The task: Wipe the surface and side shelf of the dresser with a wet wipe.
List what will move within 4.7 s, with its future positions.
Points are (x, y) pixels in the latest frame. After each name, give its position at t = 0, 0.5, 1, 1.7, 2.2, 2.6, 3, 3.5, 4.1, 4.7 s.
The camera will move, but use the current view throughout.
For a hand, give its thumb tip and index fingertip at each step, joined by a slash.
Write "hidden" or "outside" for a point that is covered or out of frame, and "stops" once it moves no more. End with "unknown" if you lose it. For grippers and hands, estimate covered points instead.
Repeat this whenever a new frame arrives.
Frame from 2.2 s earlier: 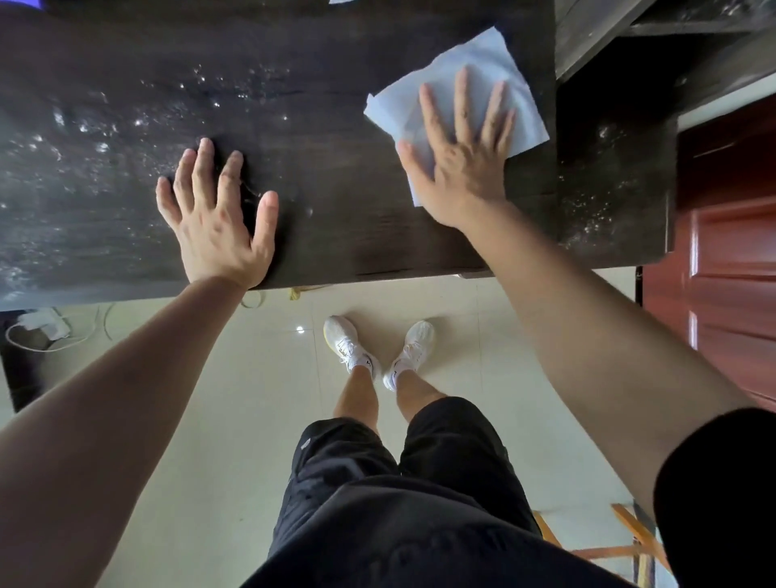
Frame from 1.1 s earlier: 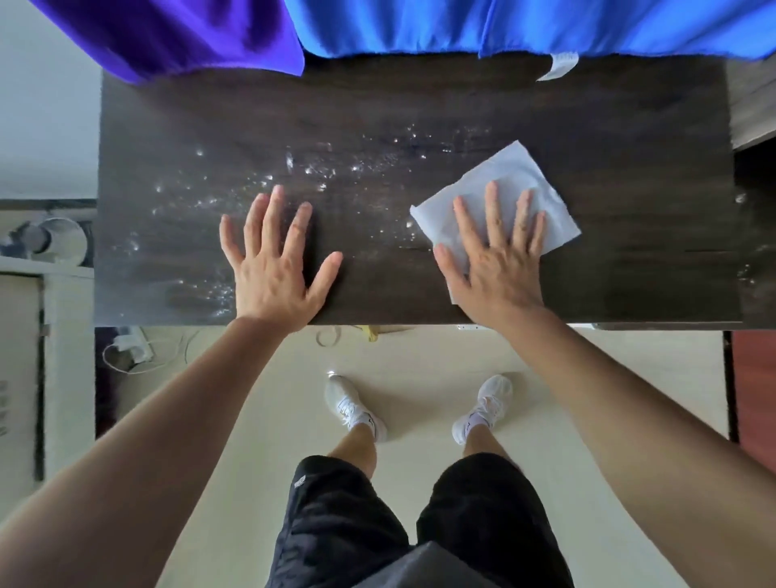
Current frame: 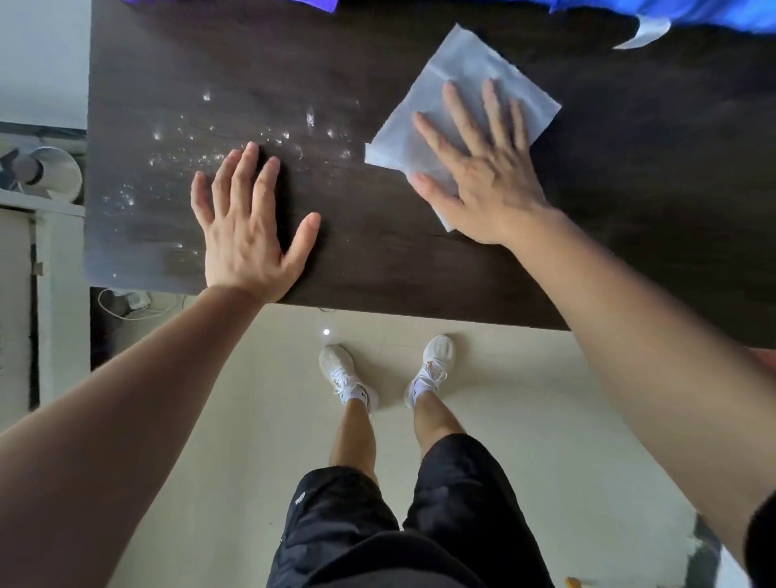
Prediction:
white wet wipe: (461, 119) (495, 69) (521, 128) (277, 127) (321, 142) (216, 102) (289, 67) (282, 173) (119, 179) (165, 174)
left hand: (310, 211)/(266, 160) (309, 205)/(269, 159) (312, 208)/(270, 160) (136, 211)/(105, 162) (142, 192)/(106, 157) (136, 190)/(114, 163) (136, 189)/(115, 160) (139, 190)/(116, 162) (119, 334)/(107, 285) (129, 306)/(122, 263)
right hand: (421, 171)/(426, 111) (432, 86)/(458, 36) (460, 160)/(490, 100) (221, 167)/(249, 114) (282, 190)/(290, 129) (178, 159)/(180, 102) (243, 105)/(259, 45) (251, 227)/(251, 169) (91, 231)/(82, 174) (135, 227)/(138, 167)

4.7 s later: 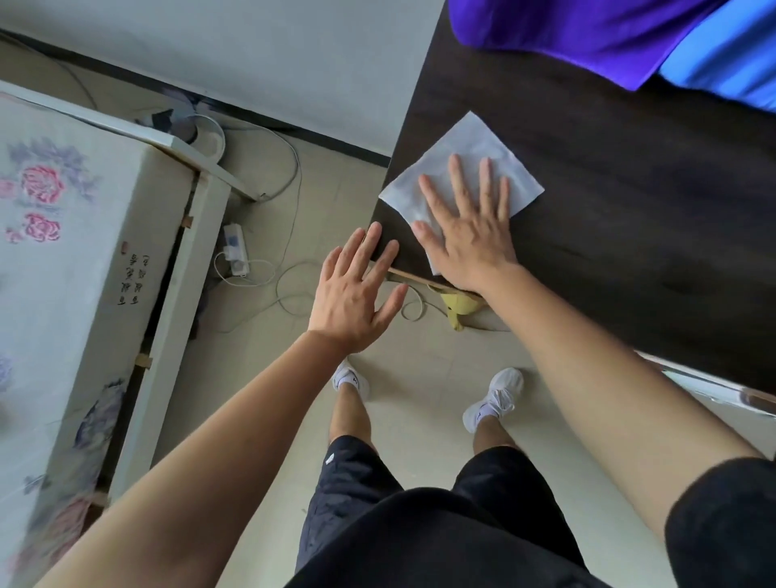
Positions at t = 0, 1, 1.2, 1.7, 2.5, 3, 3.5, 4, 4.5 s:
white wet wipe: (461, 184) (451, 227) (615, 264) outside outside outside outside outside outside
left hand: (402, 282)/(391, 245) (354, 219)/(331, 185) (447, 228)/(424, 185) (715, 320)/(711, 274) outside outside outside outside outside
right hand: (421, 220)/(432, 172) (422, 274)/(418, 228) (566, 291)/(582, 247) outside outside outside outside outside outside

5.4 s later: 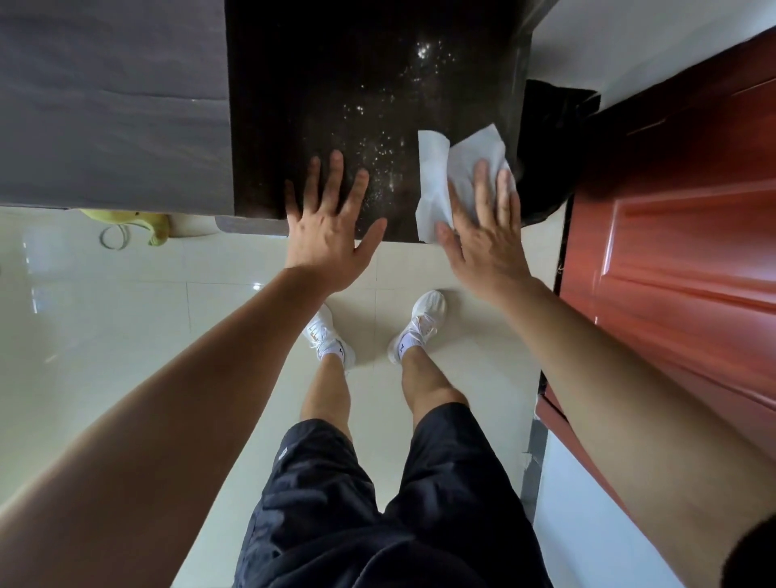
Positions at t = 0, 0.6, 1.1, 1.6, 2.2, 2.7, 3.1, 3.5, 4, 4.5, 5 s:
white wet wipe: (463, 179) (425, 82) (440, 17) outside outside outside (447, 176) (361, 94) (341, 149) (350, 203) (347, 189)
left hand: (381, 222)/(358, 174) (379, 225)/(359, 173) (376, 231)/(361, 173) (373, 234)/(359, 173) (374, 236)/(360, 174) (372, 235)/(362, 173) (369, 235)/(360, 178) (320, 301)/(299, 250) (305, 289)/(282, 236) (300, 299)/(282, 237) (302, 302)/(284, 244)
right hand: (444, 226)/(453, 182) (408, 127)/(406, 84) (409, 53)/(420, 0) (427, 46)/outside (369, 20)/outside (380, 28)/outside (415, 220)/(437, 173) (322, 135)/(336, 83) (317, 179)/(311, 131) (335, 236)/(324, 197) (317, 222)/(324, 174)

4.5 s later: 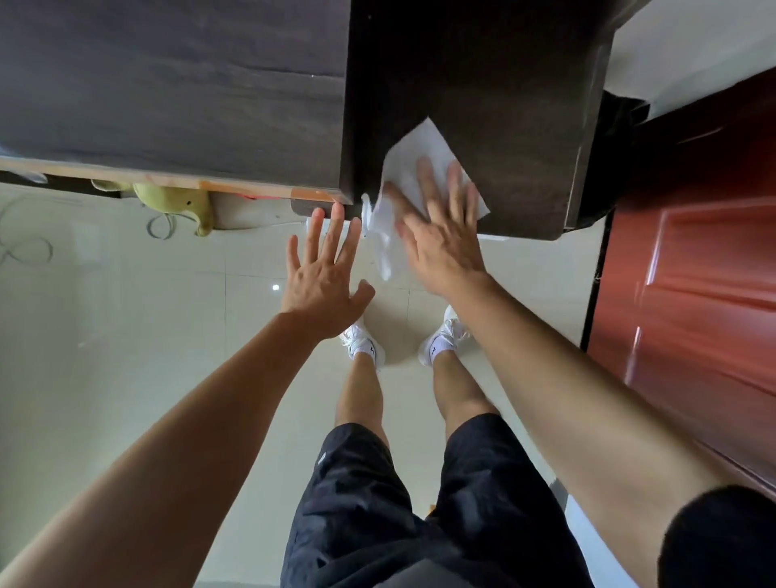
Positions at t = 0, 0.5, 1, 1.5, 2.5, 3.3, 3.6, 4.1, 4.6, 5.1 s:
white wet wipe: (422, 192) (420, 177) (527, 171) (484, 135) outside outside outside outside outside outside
left hand: (364, 285)/(351, 222) (367, 288)/(352, 230) (412, 264)/(386, 220) (429, 258)/(417, 197) (410, 39)/outside (386, 88)/outside (406, 82)/outside (405, 82)/outside stops
right hand: (405, 223)/(395, 185) (389, 208)/(398, 162) (521, 191)/(541, 149) (471, 156)/(480, 107) unknown

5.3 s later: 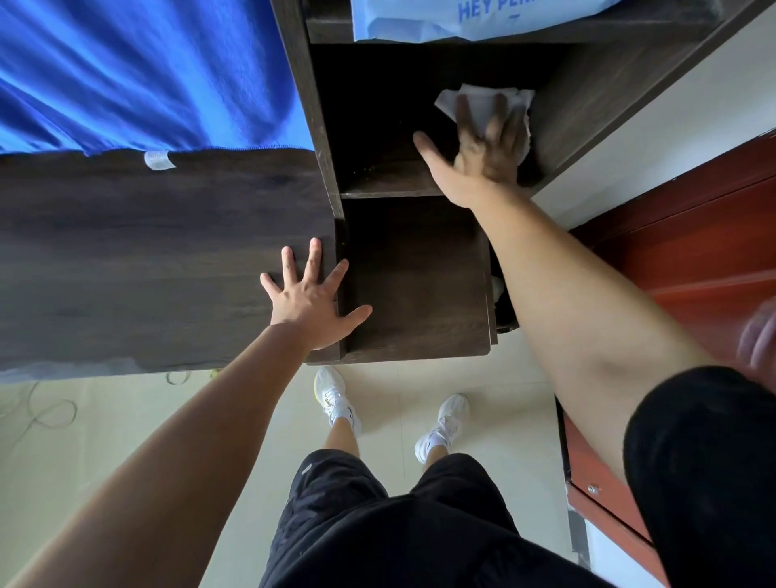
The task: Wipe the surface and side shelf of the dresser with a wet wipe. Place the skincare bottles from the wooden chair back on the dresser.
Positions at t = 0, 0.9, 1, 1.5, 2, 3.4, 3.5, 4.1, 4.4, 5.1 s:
white wet wipe: (485, 121) (410, 164) (456, 141) (434, 153) (507, 217) (535, 309) (535, 309) hidden hidden hidden
left hand: (369, 303)/(344, 258) (369, 307)/(344, 259) (368, 306)/(344, 259) (367, 308)/(344, 258) (390, 323)/(380, 272) (525, 316)/(523, 280) (548, 323)/(554, 284) outside outside outside
right hand: (420, 136)/(460, 100) (380, 250)/(383, 183) (403, 217)/(424, 154) (382, 229)/(406, 165) (471, 273)/(507, 231) (573, 333)/(601, 319) (590, 348)/(620, 335) outside outside outside

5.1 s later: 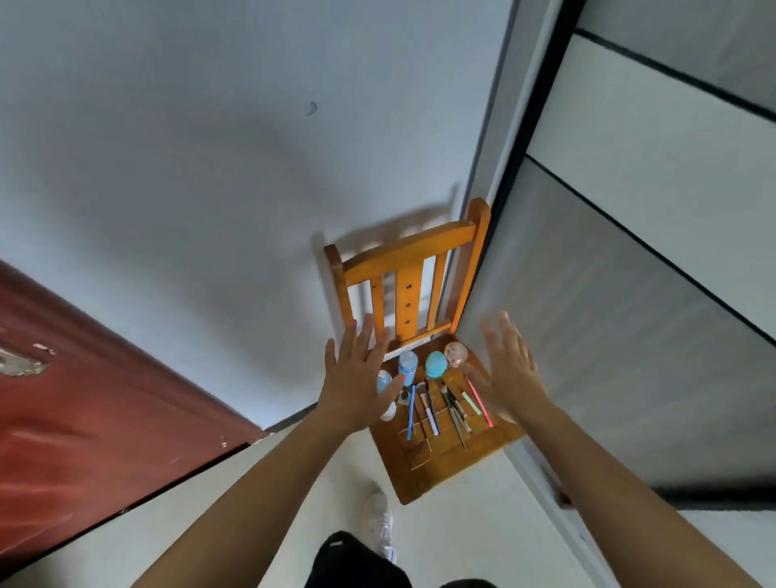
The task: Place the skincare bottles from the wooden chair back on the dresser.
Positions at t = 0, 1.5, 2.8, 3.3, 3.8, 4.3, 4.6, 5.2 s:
left hand: (404, 369)/(386, 327) (383, 374)/(366, 370) unknown
right hand: (460, 358)/(484, 315) (407, 371)/(412, 349) unknown

